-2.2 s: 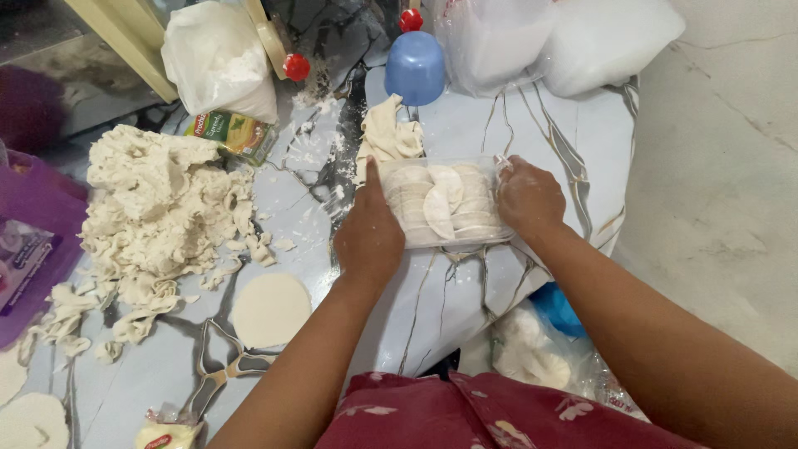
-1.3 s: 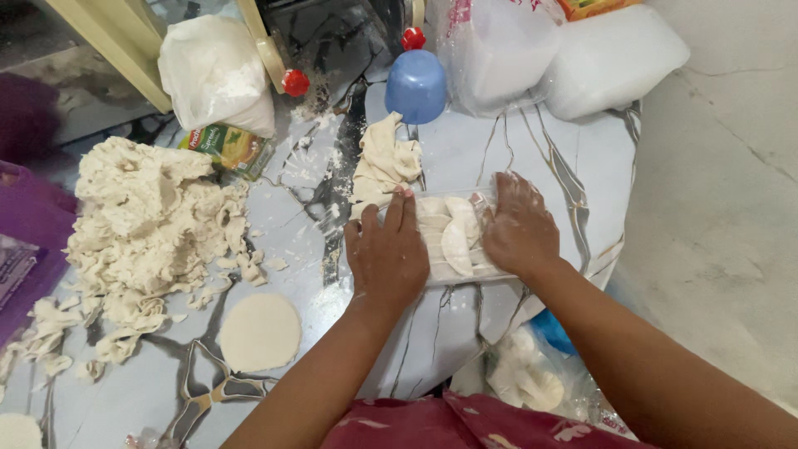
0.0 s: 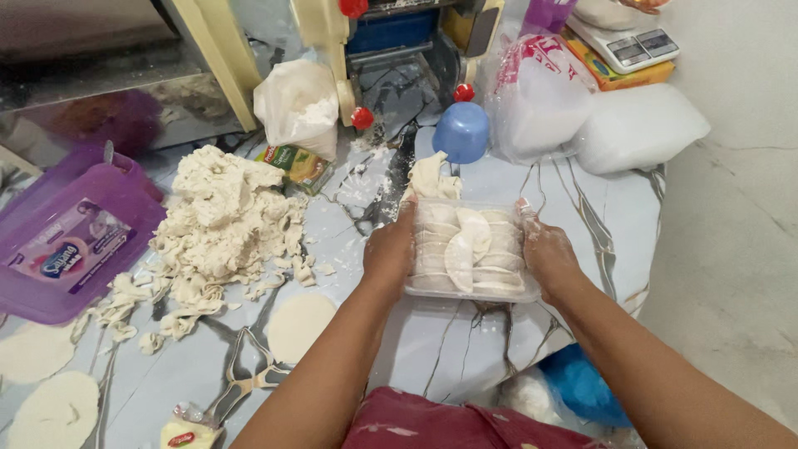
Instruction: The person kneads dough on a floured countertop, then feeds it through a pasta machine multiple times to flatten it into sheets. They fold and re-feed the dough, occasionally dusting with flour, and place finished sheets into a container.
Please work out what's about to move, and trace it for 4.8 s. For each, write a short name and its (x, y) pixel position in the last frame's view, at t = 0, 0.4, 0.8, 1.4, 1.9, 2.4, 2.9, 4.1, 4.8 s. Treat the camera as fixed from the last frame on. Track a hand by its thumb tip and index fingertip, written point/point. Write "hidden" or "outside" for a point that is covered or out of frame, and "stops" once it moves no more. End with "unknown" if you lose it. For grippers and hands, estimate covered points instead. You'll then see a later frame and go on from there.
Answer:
clear plastic container of dumplings: (468, 249) (472, 278) (477, 238) (513, 218) (675, 118) (643, 107) (639, 111) (646, 111) (646, 111)
blue plastic cup: (461, 132) (461, 132) (461, 132) (461, 132) (461, 132) (461, 132) (461, 132) (447, 145) (516, 211)
hand-sized piece of dough: (430, 178) (430, 178) (430, 178) (430, 178) (430, 178) (430, 178) (430, 178) (430, 178) (436, 206)
left hand: (411, 200)/(421, 244) (446, 212)/(420, 243) (454, 197)/(432, 236) (490, 177)/(468, 215) (570, 113)/(562, 104) (556, 115)/(546, 122) (560, 111)/(552, 116) (381, 195)/(372, 182) (424, 213)/(413, 203)
right hand: (526, 207)/(519, 251) (508, 213)/(516, 258) (545, 194)/(522, 225) (564, 200)/(546, 210) (733, 119)/(713, 130) (674, 128)/(741, 112) (674, 130)/(726, 123) (456, 136)/(453, 118) (492, 206)/(506, 164)

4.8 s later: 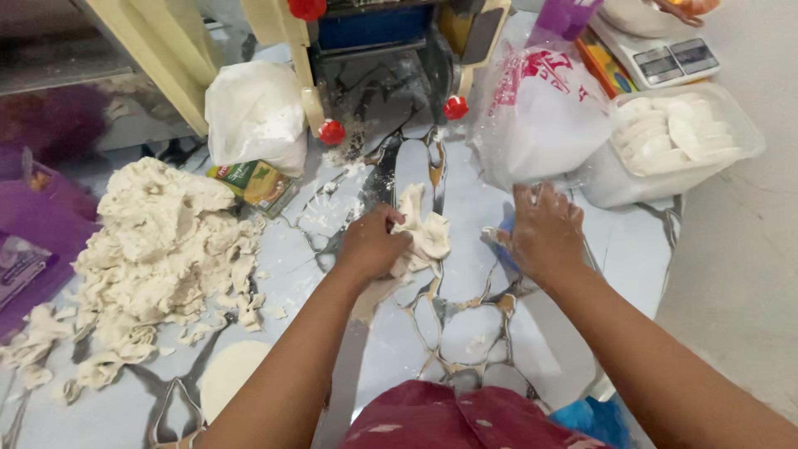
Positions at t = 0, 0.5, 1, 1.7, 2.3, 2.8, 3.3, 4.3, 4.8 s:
blue plastic cup: (514, 239) (555, 229) stops
hand-sized piece of dough: (420, 234) (413, 237) (301, 261) (173, 196) (209, 214) (448, 209) (433, 197) (437, 170) (438, 217)
thin dough scrap strip: (374, 297) (374, 297) (374, 297) (374, 297) (374, 297) (374, 297) (349, 276) (300, 233) (291, 224)
left hand: (408, 238)/(398, 223) (286, 328)/(274, 307) (190, 198)/(175, 173) (154, 147)/(159, 161) (156, 154)/(149, 164) (234, 159)/(218, 142) (383, 227)/(386, 214) (282, 167)/(282, 181) (392, 168)/(400, 170)
right hand: (485, 237)/(507, 189) (403, 257)/(410, 227) (304, 281)/(304, 231) (186, 247)/(183, 171) (236, 231)/(219, 186) (445, 241)/(456, 184) (411, 203)/(436, 177) (421, 180)/(443, 170) (449, 185)/(451, 185)

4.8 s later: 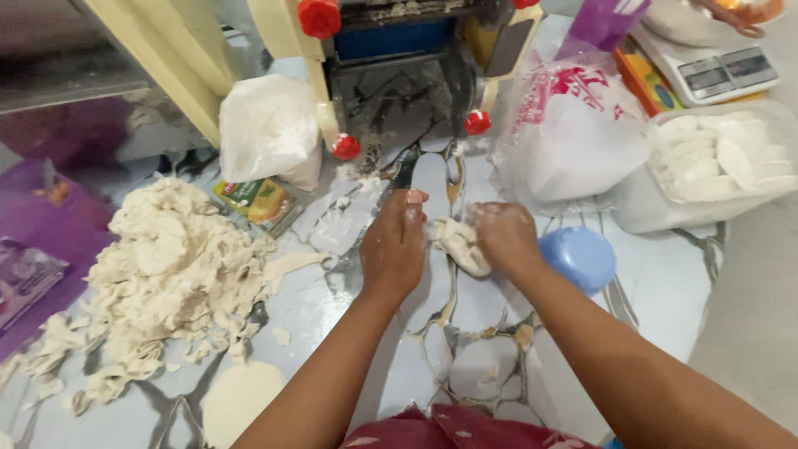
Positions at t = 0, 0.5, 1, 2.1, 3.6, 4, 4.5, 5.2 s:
hand-sized piece of dough: (460, 244) (464, 233) (468, 221) hidden (422, 234) (452, 209) (447, 222) (442, 239)
left hand: (413, 198)/(422, 198) (493, 211)/(487, 195) (479, 247)/(456, 205) (501, 235)/(499, 211) (374, 257)/(380, 248) (363, 250)/(372, 241) (496, 238)/(496, 212) (362, 239)/(360, 218)
right hand: (473, 210)/(476, 209) (454, 216)/(454, 194) (456, 176)/(474, 186) (463, 257)/(472, 238) (406, 240)/(426, 222) (477, 152)/(450, 181) (436, 253)/(439, 224) (452, 199)/(455, 203)

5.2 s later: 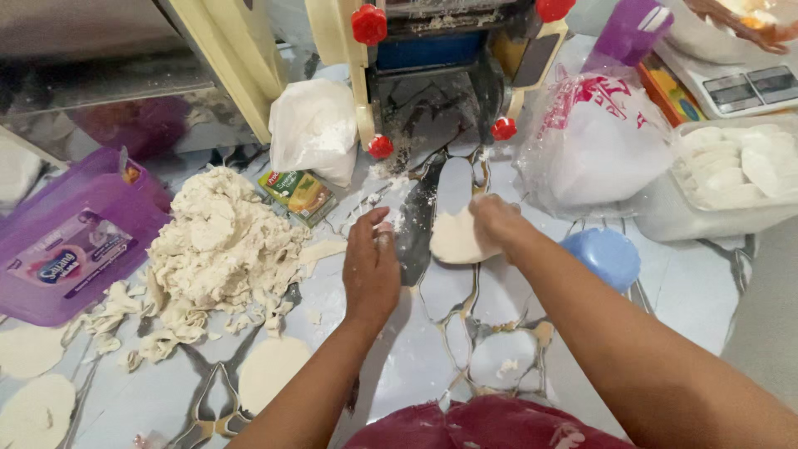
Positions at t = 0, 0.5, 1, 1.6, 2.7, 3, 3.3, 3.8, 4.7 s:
hand-sized piece of dough: (461, 236) (444, 213) (450, 228) (459, 246) (482, 234) (482, 234) (482, 234) (482, 234) (428, 237)
left hand: (386, 227)/(385, 209) (387, 248)/(396, 237) (341, 205)/(343, 189) (322, 117)/(331, 109) (506, 147)/(495, 141) (534, 35)/(527, 45) (535, 54)/(532, 56) (477, 102)/(481, 96) (368, 250)/(373, 234)
right hand: (472, 197)/(475, 203) (426, 219)/(458, 204) (405, 225)/(424, 181) (492, 203)/(485, 213) (649, 41)/(639, 30) outside outside/(494, 0) outside (418, 244)/(427, 231)

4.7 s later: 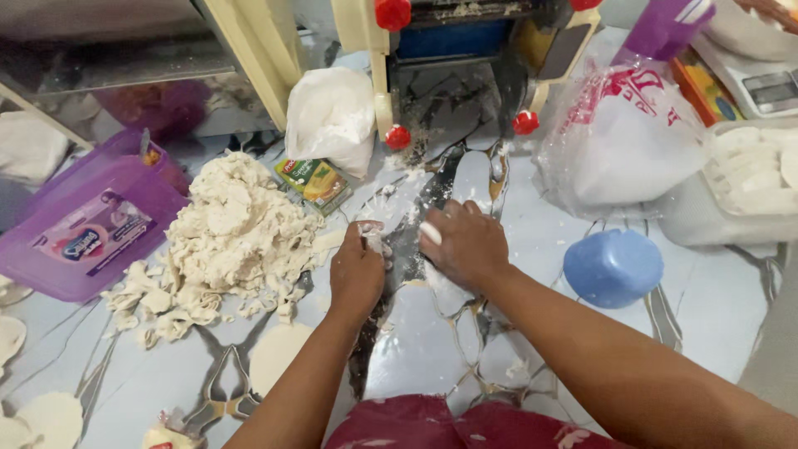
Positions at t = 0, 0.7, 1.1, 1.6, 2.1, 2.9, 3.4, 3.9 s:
hand-sized piece of dough: (436, 232) (448, 198) (459, 214) (475, 235) (478, 214) (457, 230) outside outside
left hand: (375, 242)/(381, 227) (367, 204)/(372, 191) (471, 172)/(464, 151) (479, 170)/(481, 155) outside/(413, 20) outside outside outside
right hand: (426, 238)/(435, 226) (432, 197)/(449, 191) (445, 210)/(453, 171) (451, 208)/(460, 169) outside (453, 229)/(479, 196) outside outside

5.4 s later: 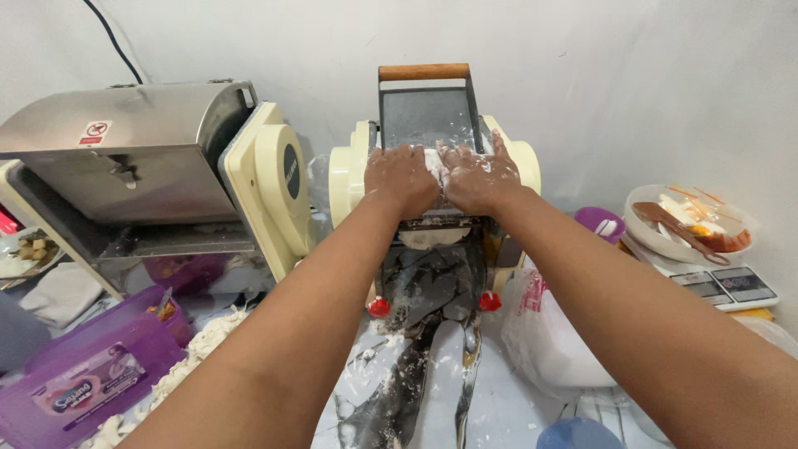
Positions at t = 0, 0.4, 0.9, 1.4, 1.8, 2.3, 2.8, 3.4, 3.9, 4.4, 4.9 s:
blue plastic cup: (580, 435) (580, 435) (580, 435) (580, 435) (580, 435) (580, 435) (580, 435) (580, 435) (580, 435) (580, 435) outside
hand-sized piece of dough: (435, 165) (436, 170) (438, 182) (431, 243) (434, 256) (433, 281) (431, 321) (419, 363) (418, 399) (418, 396) (427, 386)
left hand: (425, 176)/(416, 148) (423, 175)/(419, 167) (424, 182)/(419, 176) (388, 261)/(401, 284) (383, 295)/(396, 309) (437, 349)/(457, 360) (414, 328)/(436, 326) (390, 406)/(411, 401) outside (452, 391)/(425, 340) (448, 378)/(437, 344)
right hand: (447, 170)/(442, 143) (445, 166)/(447, 157) (459, 173)/(455, 168) (434, 257)/(431, 273) (453, 274)/(447, 272) (457, 306)/(456, 298) (495, 356)/(479, 356) (457, 396)/(458, 383) outside outside/(497, 437) outside/(608, 417)

